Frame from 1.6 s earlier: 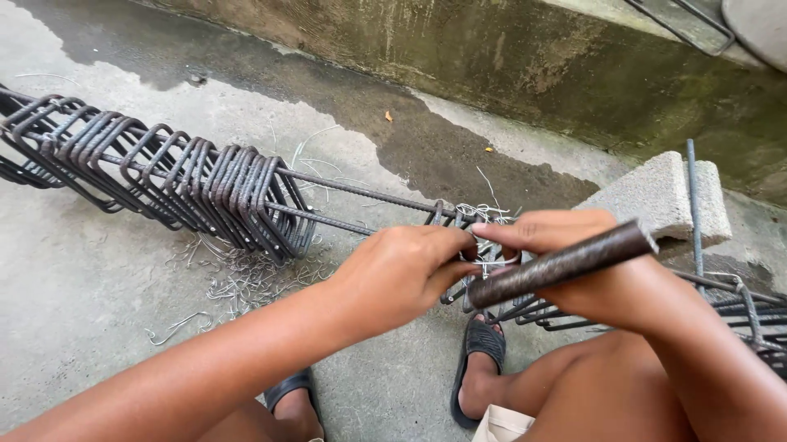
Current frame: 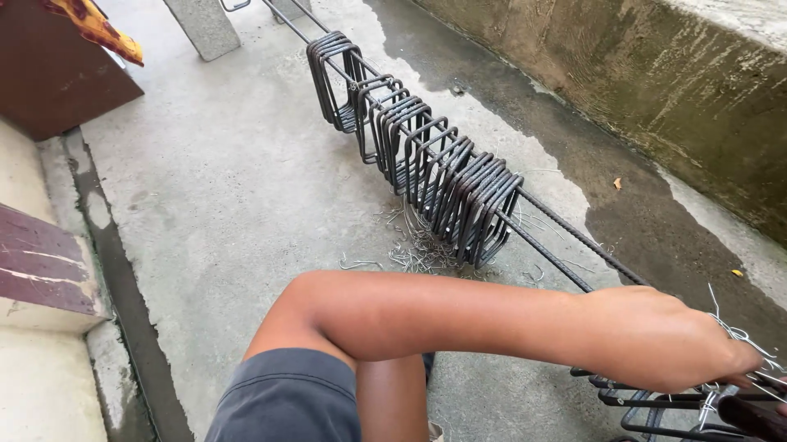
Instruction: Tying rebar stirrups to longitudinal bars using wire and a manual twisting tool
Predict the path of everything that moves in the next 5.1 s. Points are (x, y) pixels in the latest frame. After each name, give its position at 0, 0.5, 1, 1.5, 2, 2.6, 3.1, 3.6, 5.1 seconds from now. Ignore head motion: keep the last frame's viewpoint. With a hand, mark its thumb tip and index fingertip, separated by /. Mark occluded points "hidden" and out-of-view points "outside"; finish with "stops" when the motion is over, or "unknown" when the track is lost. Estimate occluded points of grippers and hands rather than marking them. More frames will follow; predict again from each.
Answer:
piece of silver tie wire: hidden hidden hidden hidden hidden (783, 346) (760, 342) (752, 362) (770, 383)
left hand: (723, 383)/(719, 378) (712, 348)/(728, 354) (716, 345)/(721, 342) (713, 338)/(722, 336) (747, 352)/(736, 393) (735, 333)/(710, 350) (711, 320)/(691, 327) (759, 373)/(753, 416) outside

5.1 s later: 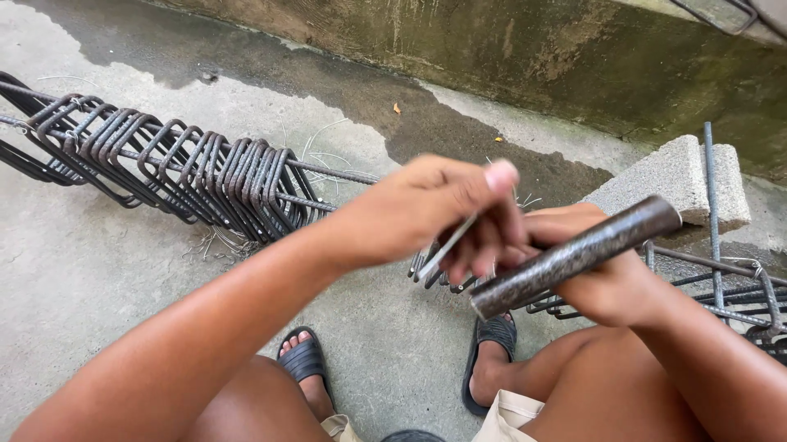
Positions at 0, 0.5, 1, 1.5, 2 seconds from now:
dark metal T-handle twisting tool: (574, 255) (582, 231) (549, 260) (604, 248) (547, 191)
piece of silver tie wire: (453, 242) (510, 201) (453, 169) hidden hidden
left hand: (504, 171)/(509, 247) (483, 222)/(496, 214) (434, 135)/(433, 136) (362, 122)/(352, 119) (354, 166)/(352, 168)
right hand: (515, 260)/(516, 275) (528, 238)/(530, 267) (598, 221)/(526, 289) (606, 197)/(559, 269) (558, 156)/(539, 195)

